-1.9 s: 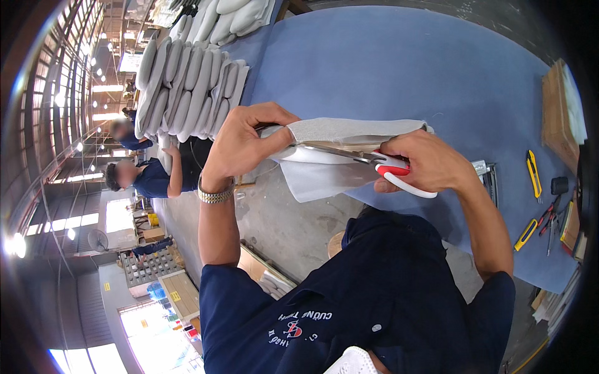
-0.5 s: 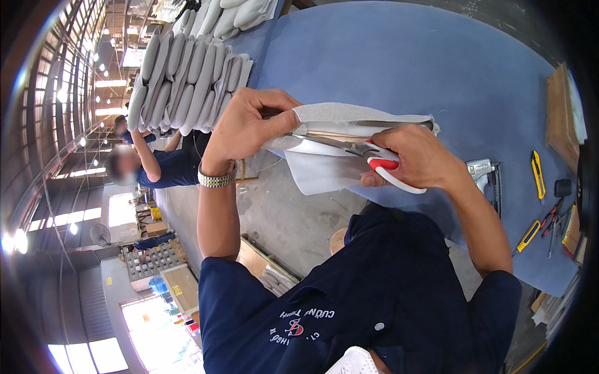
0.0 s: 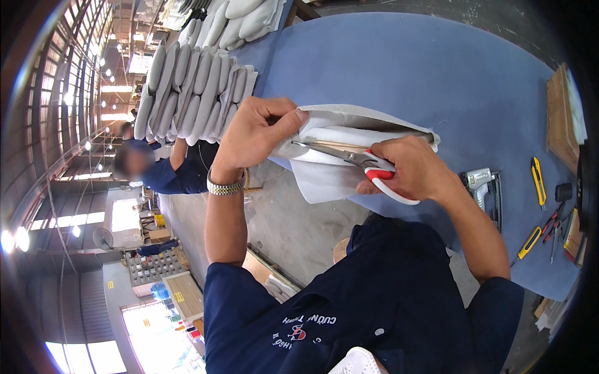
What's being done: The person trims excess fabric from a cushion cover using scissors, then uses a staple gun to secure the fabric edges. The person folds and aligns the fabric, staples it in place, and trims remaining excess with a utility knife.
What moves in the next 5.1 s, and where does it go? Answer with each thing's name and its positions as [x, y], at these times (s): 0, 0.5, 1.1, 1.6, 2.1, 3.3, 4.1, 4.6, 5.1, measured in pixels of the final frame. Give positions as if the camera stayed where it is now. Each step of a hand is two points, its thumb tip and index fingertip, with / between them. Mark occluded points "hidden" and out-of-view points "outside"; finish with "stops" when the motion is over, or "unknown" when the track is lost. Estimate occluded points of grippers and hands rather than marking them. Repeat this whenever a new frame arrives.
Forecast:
grey fabric-covered cushion: [346, 145] [347, 140] [345, 138] [339, 120] [344, 125] [373, 75] [404, 70] [410, 97] [415, 143]
red and white scissors: [363, 161] [370, 158] [345, 103] [412, 216] [344, 206] hidden [518, 211] stops
small fabric scrap: hidden hidden hidden [364, 146] [364, 146] [364, 146] [317, 190] hidden hidden
left hand: [304, 116]/[300, 128] [302, 107]/[299, 121] [298, 67]/[314, 83] [290, 37]/[301, 66] [309, 44]/[305, 53] [284, 69]/[283, 68] [322, 190]/[322, 189] [352, 173]/[353, 168] [375, 185]/[385, 178]
right hand: [359, 193]/[386, 168] [368, 189]/[386, 165] [340, 129]/[350, 110] [419, 222]/[422, 211] [348, 211]/[352, 199] [394, 93]/[401, 57] [438, 77]/[453, 54] [423, 57]/[431, 40] [434, 123]/[445, 105]

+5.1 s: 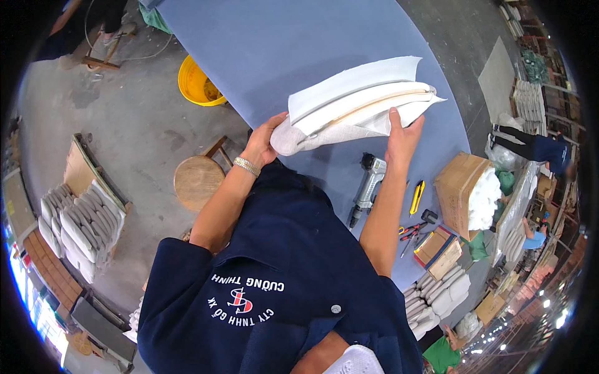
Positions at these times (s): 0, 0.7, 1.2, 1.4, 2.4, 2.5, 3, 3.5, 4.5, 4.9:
grey fabric-covered cushion: [356, 108] [354, 90] [364, 82] [380, 90] [402, 95] [406, 93] [340, 148] [357, 153] [348, 139] [346, 135]
red and white scissors: [393, 208] [393, 208] [393, 208] [393, 208] [393, 208] [393, 208] [393, 208] [387, 202] [391, 182] [378, 162]
left hand: [278, 116]/[290, 115] [268, 95]/[283, 96] outside/[300, 21] outside/[352, 4] [392, 151]/[389, 81] [388, 120]/[385, 83] [348, 122]/[359, 114] [385, 130]/[402, 136] [393, 122]/[396, 118] [396, 115]/[397, 113]
right hand: [392, 110]/[408, 106] [369, 113]/[387, 103] [328, 129]/[344, 127] [327, 136]/[341, 132] [413, 133]/[400, 118] [420, 134]/[400, 121] [363, 154]/[355, 153] [372, 212]/[389, 210] [392, 177]/[368, 159] [386, 153]/[355, 141]

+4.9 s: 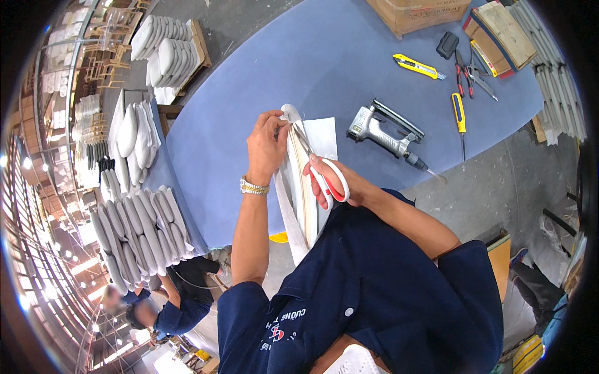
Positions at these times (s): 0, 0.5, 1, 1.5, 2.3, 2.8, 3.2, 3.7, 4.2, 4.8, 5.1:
red and white scissors: [318, 166] [314, 160] [317, 156] [315, 156] [317, 156] [309, 165] [306, 159] stops
left hand: [287, 126]/[284, 124] [288, 132]/[288, 130] [290, 130]/[289, 128] [291, 131]/[289, 129] [287, 133]/[286, 132] [274, 128]/[271, 128] [277, 132]/[275, 131] [285, 134]/[282, 132] [274, 126]/[270, 128] [284, 126]/[282, 110] [285, 131]/[290, 113]
right hand: [313, 153]/[305, 176] [310, 146]/[304, 171] [305, 155]/[312, 173] [304, 155]/[310, 172] [304, 152]/[310, 174] [304, 152]/[302, 178] [302, 145]/[298, 173] [298, 152]/[300, 171] [304, 145]/[299, 173] [302, 149]/[300, 173] [299, 149]/[299, 169]

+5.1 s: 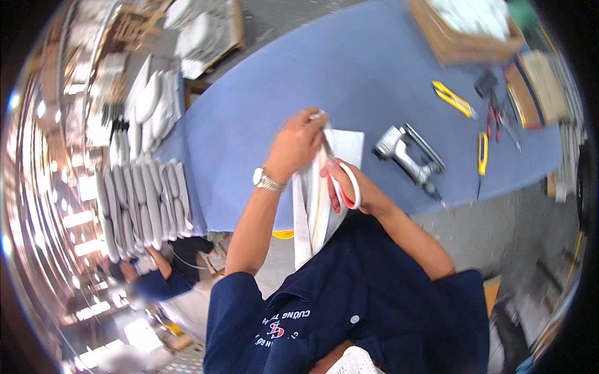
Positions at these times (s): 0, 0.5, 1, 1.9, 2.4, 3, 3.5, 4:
grey fabric-covered cushion: [316, 187] [334, 197] [334, 193] [304, 187] [305, 182] [307, 176] [307, 173] [318, 173]
red and white scissors: [336, 168] [346, 175] [340, 174] [301, 169] [310, 176] [296, 171] [296, 171] [307, 169]
left hand: [316, 137]/[325, 120] [336, 134]/[337, 127] [335, 121]/[333, 117] [288, 132]/[286, 131] [282, 135]/[281, 133] [281, 135]/[280, 133] [291, 139]/[289, 136] [304, 137]/[304, 134]
right hand: [328, 159]/[321, 178] [345, 143]/[340, 161] [340, 144]/[337, 161] [290, 164]/[294, 180] [298, 174]/[302, 185] [292, 159]/[291, 178] [296, 158]/[292, 177] [306, 153]/[305, 175]

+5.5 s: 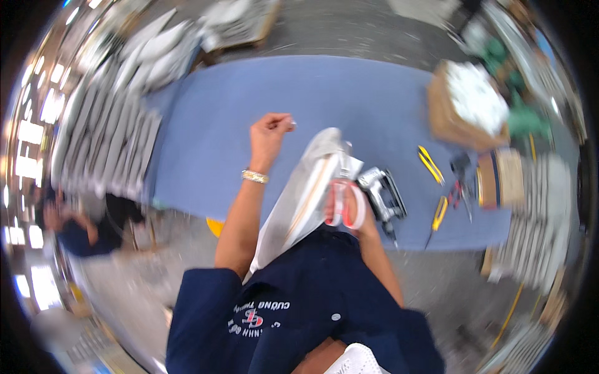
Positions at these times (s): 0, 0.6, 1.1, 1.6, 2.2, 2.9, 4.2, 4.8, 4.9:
grey fabric-covered cushion: [301, 196] [301, 196] [308, 203] [286, 124] [295, 174] [300, 180] [308, 146] [300, 135] [302, 137]
red and white scissors: [343, 190] [418, 189] hidden hidden [412, 194] stops
left hand: [290, 122]/[289, 120] [218, 225]/[217, 228] [276, 218]/[273, 219] [276, 186]/[246, 174] [294, 203]/[271, 189] [298, 222]/[278, 201] [266, 194]/[262, 178] [264, 187]/[264, 170] [265, 188]/[265, 170]
right hand: [343, 188]/[333, 186] [421, 186]/[430, 178] [341, 172]/[341, 168] [320, 132]/[324, 95] [308, 169]/[284, 156] [296, 214]/[296, 211] [266, 176]/[275, 180] [258, 169]/[269, 178] [262, 170]/[272, 178]

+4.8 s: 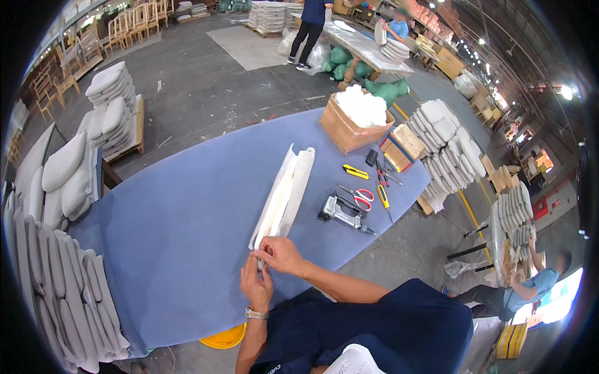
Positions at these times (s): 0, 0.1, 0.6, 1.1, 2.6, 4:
grey fabric-covered cushion: [283, 201] [285, 201] [278, 200] [274, 202] [269, 204] [270, 207]
silver pneumatic staple gun: [343, 213] [343, 213] [343, 213] [343, 213] [338, 211] [270, 256]
left hand: [265, 266]/[254, 252] [267, 266]/[257, 252] [260, 265]/[248, 254] [264, 256]/[254, 243] [249, 265]/[237, 257] [259, 255]/[248, 247]
right hand: [254, 253]/[266, 255] [258, 252]/[268, 254] [253, 249]/[260, 249] [259, 242]/[265, 245] [337, 227]/[341, 210] [286, 264]/[284, 256]

